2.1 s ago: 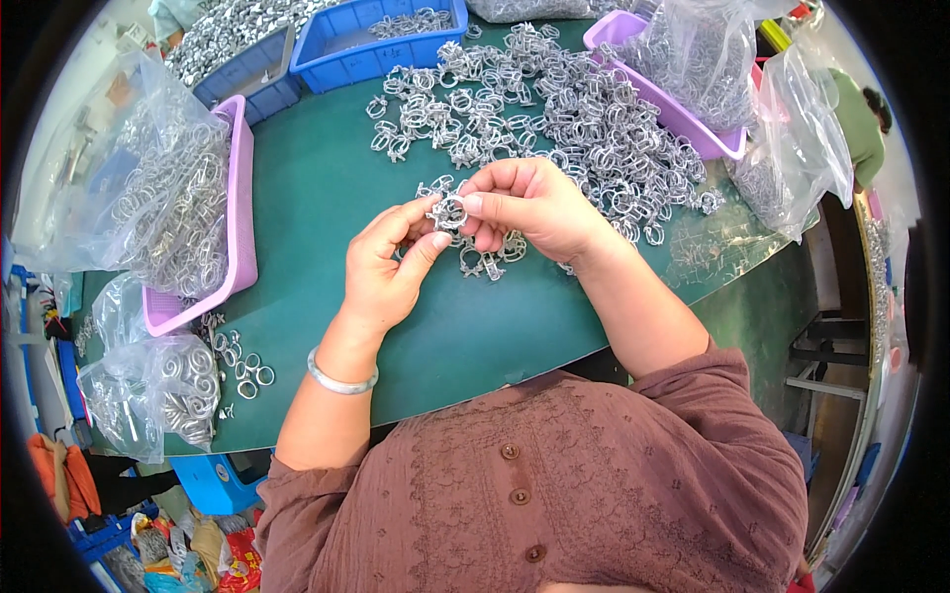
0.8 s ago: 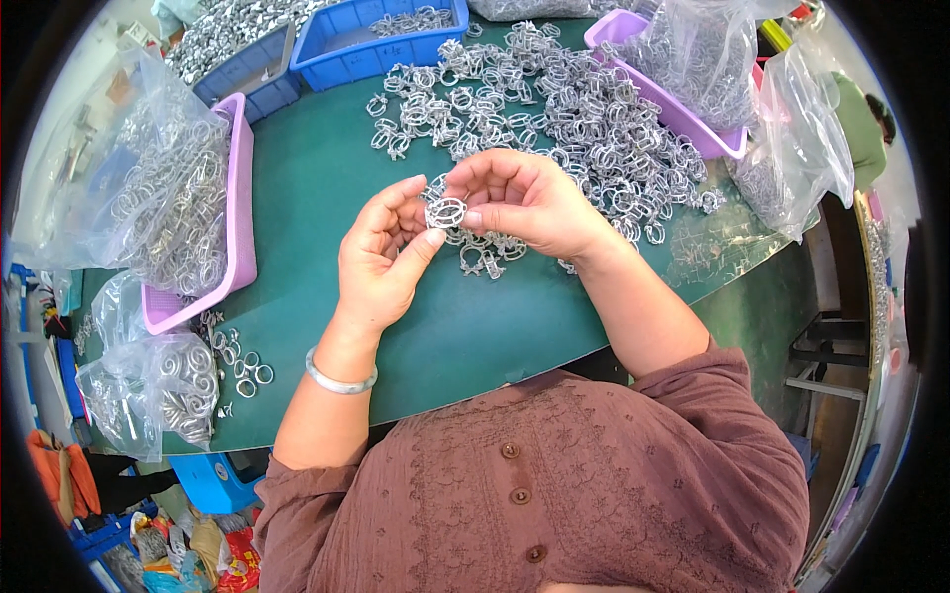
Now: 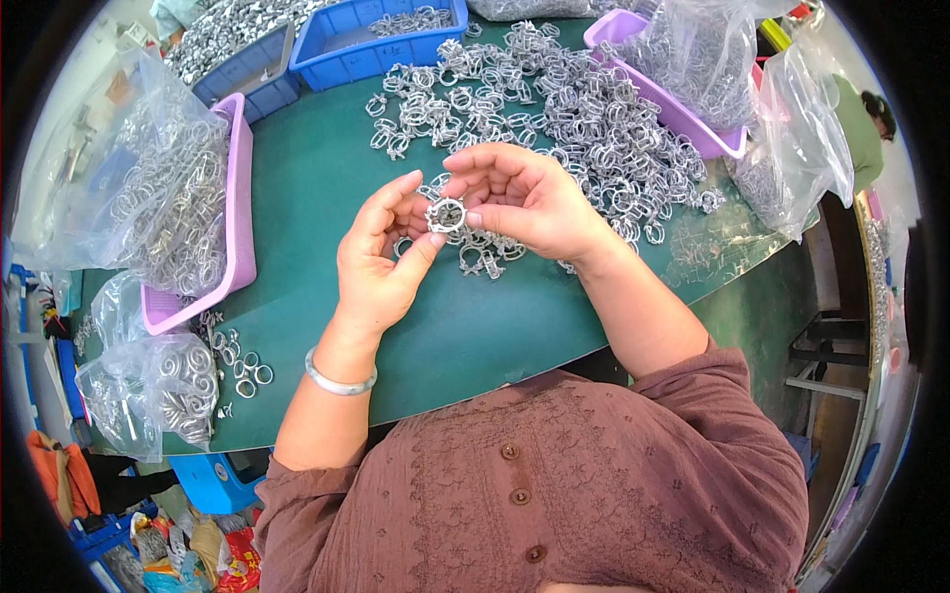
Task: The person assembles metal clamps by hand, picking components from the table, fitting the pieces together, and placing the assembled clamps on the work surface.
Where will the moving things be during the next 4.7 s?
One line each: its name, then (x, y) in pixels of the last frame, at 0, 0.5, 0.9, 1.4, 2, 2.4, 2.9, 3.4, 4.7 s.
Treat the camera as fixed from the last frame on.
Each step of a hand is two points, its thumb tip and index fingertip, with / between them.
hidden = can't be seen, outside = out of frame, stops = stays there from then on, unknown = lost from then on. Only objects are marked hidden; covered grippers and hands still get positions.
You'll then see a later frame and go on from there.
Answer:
silver metal ring clamp: (447, 216) (445, 213) (442, 215) (435, 208) (378, 206) (396, 244) stops
left hand: (439, 237)/(418, 175) (439, 232)/(428, 180) (434, 223)/(429, 177) (424, 219)/(435, 184) (360, 208)/(388, 176) (403, 208)/(413, 191) (435, 231)/(434, 212) (442, 229)/(437, 193) (434, 227)/(428, 191)
right hand: (472, 218)/(448, 167) (471, 213)/(451, 172) (475, 211)/(451, 168) (476, 203)/(451, 164) (478, 207)/(468, 191) (477, 199)/(470, 193) (475, 203)/(472, 198) (473, 188)/(467, 193) (469, 199)/(456, 200)

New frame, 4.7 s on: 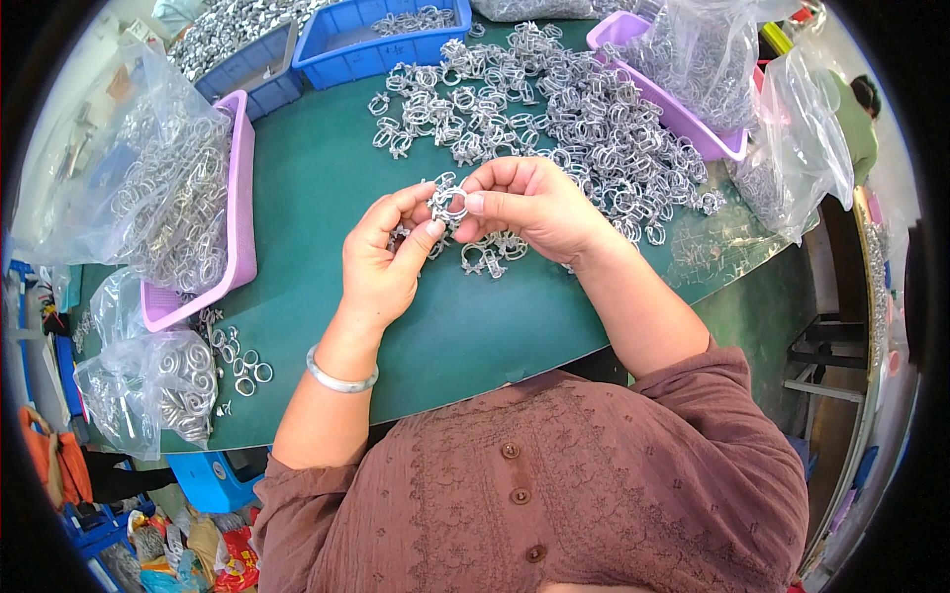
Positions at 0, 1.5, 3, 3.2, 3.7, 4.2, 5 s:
silver metal ring clamp: (398, 237) hidden (398, 246) (383, 239) (397, 244) (424, 271) (415, 261)
silver metal ring clamp: (450, 206) (448, 207) (413, 195) (372, 203) (395, 224) (430, 256) (419, 249)
silver metal ring clamp: hidden hidden hidden hidden (466, 181) (474, 178) (441, 196)
left hand: (436, 226)/(431, 190) (427, 219)/(435, 216) (397, 202)/(407, 182) (358, 201)/(383, 175) (374, 199)/(395, 179) (431, 220)/(449, 224) (424, 212)/(432, 216)
right hand: (472, 198)/(459, 200) (470, 212)/(457, 196) (479, 192)/(466, 159) (476, 217)/(469, 194) (480, 193)/(467, 167) (487, 178)/(463, 151) (465, 206)/(445, 174)

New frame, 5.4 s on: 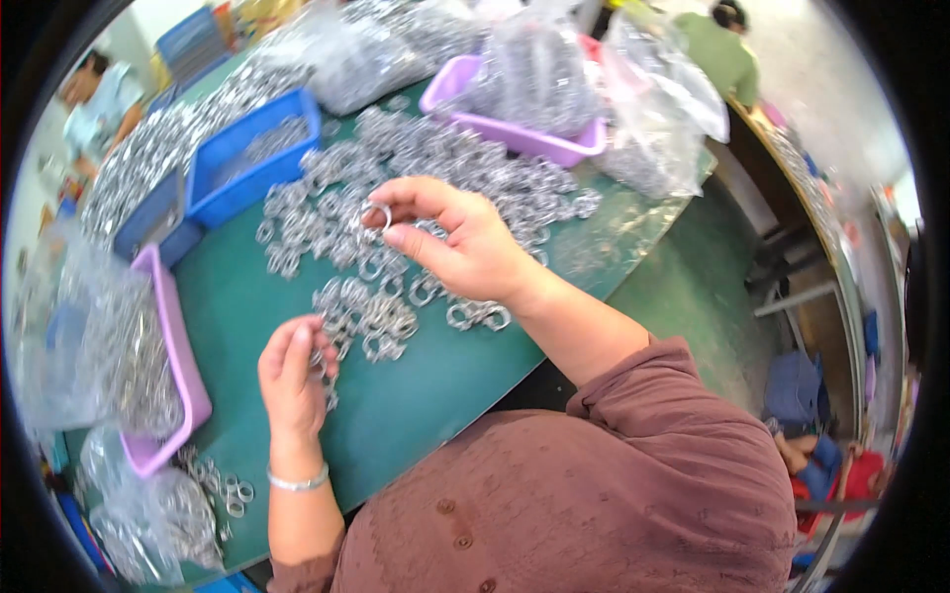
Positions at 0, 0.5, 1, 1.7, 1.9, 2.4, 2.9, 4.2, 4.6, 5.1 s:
right hand: (400, 233)/(382, 202) (696, 56)/(711, 46) (417, 252)/(423, 235) (354, 313)/(336, 300) (343, 315)/(300, 291) (349, 312)/(324, 279) (348, 304)/(329, 294) (348, 304)/(335, 293) (350, 306)/(339, 294) (351, 312)/(336, 294)

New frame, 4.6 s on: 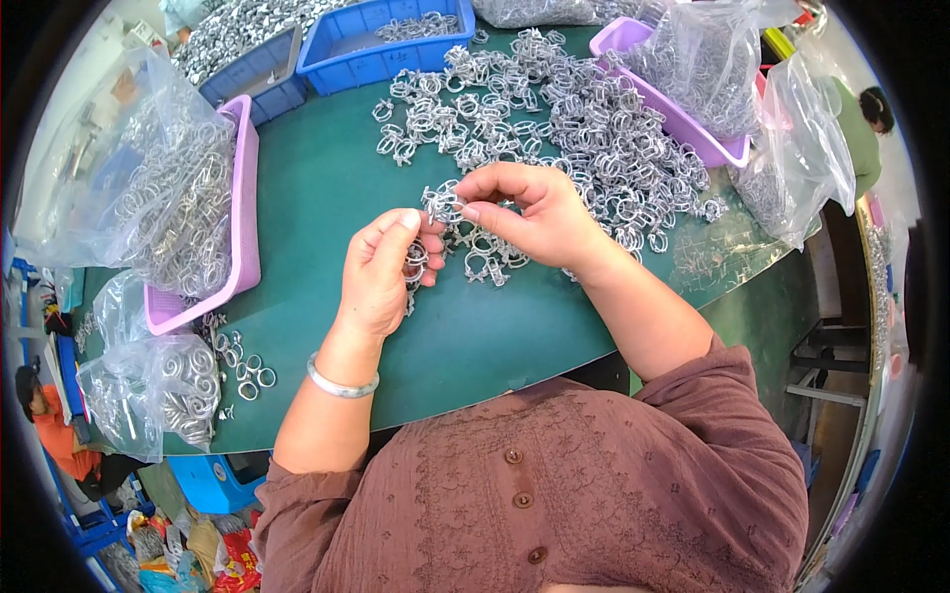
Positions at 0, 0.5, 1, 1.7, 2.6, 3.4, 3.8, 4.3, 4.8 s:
left hand: (417, 215)/(432, 225) (428, 223)/(436, 217) (440, 232)/(438, 210) (437, 232)/(439, 209) (432, 226)/(440, 210) (436, 229)/(446, 220) (438, 229)/(448, 223) (425, 220)/(447, 226) (422, 221)/(445, 237)
right hand: (470, 211)/(462, 196) (469, 219)/(460, 194) (472, 215)/(456, 173) (473, 207)/(458, 175) (473, 205)/(458, 178) (472, 207)/(463, 203) (477, 203)/(467, 202) (475, 209)/(462, 201) (475, 211)/(468, 213)

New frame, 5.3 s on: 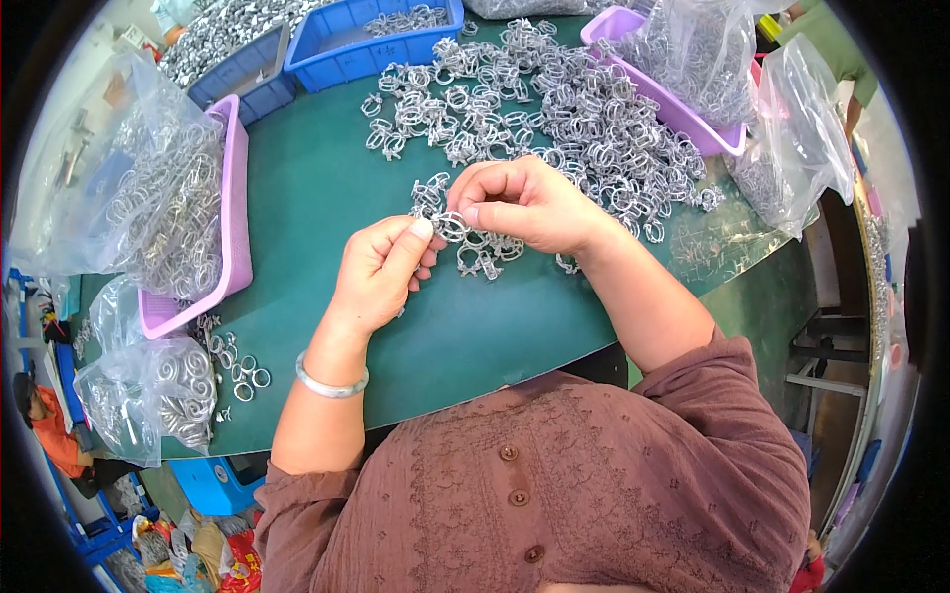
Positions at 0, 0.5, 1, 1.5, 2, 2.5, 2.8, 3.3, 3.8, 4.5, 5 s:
silver metal ring clamp: hidden hidden hidden hidden hidden hidden hidden hidden hidden (389, 242) (399, 259)
silver metal ring clamp: (450, 225) (451, 229) (448, 229) (443, 226) (441, 225) (830, 95) hidden hidden hidden hidden hidden
left hand: (421, 223)/(438, 247) (422, 225)/(440, 246) (421, 223)/(439, 242) (418, 220)/(438, 243) (419, 214)/(437, 243) (401, 208)/(424, 219) (380, 188)/(400, 197) (377, 191)/(396, 197) (394, 194)/(407, 198) (384, 199)/(405, 196) (395, 219)/(417, 219)
right hand: (469, 219)/(473, 225) (467, 219)/(476, 228) (469, 228)/(469, 231) (471, 237)/(468, 232) (466, 237)/(464, 228) (840, 100)/(841, 99) (810, 83)/(819, 68) (445, 188)/(439, 171) (442, 185)/(437, 169) (450, 214)/(434, 194) (452, 228)/(429, 185)

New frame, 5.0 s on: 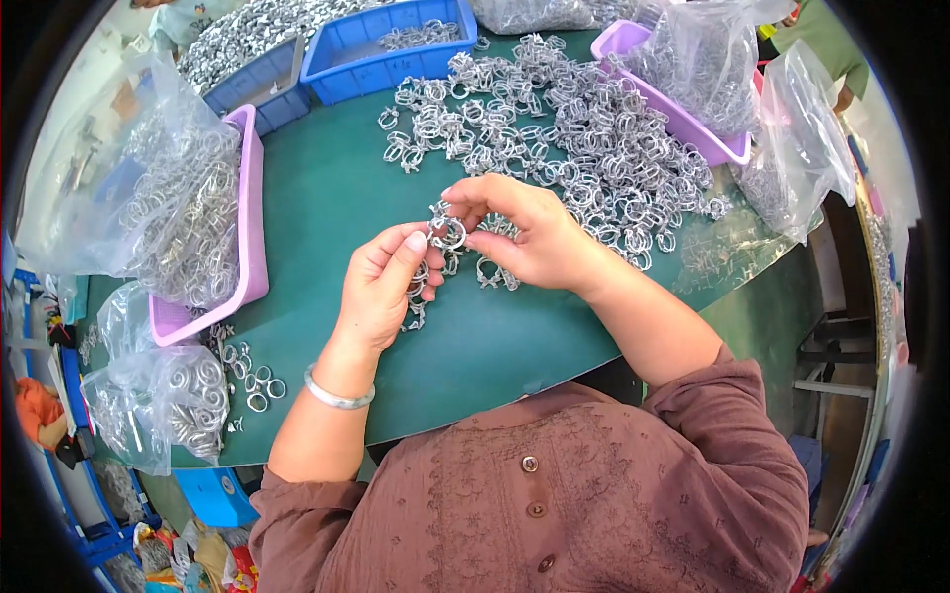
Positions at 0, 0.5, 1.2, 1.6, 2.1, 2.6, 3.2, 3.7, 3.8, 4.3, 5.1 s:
silver metal ring clamp: (416, 285) (414, 286) (409, 287) (411, 288) (413, 289) (418, 296) (411, 283) (406, 273) (405, 272) (398, 267) (395, 273)
silver metal ring clamp: (420, 271) (418, 272) (412, 274) (413, 276) (414, 277) (420, 284) (414, 273) (409, 264) (408, 263) (401, 258) (381, 249)
silver metal ring clamp: (447, 234) (446, 236) (439, 235) (442, 235) (441, 234) (443, 232) (444, 233) (447, 237) (446, 239) (443, 241) (403, 225)
right hand: (473, 241)/(452, 198) (471, 246)/(454, 202) (466, 239)/(464, 223) (468, 235)/(466, 226) (467, 231)/(466, 229) (466, 244)/(455, 221) (462, 240)/(455, 221) (467, 235)/(459, 221) (468, 236)/(459, 223) (471, 246)/(448, 208) (484, 215)/(470, 179)

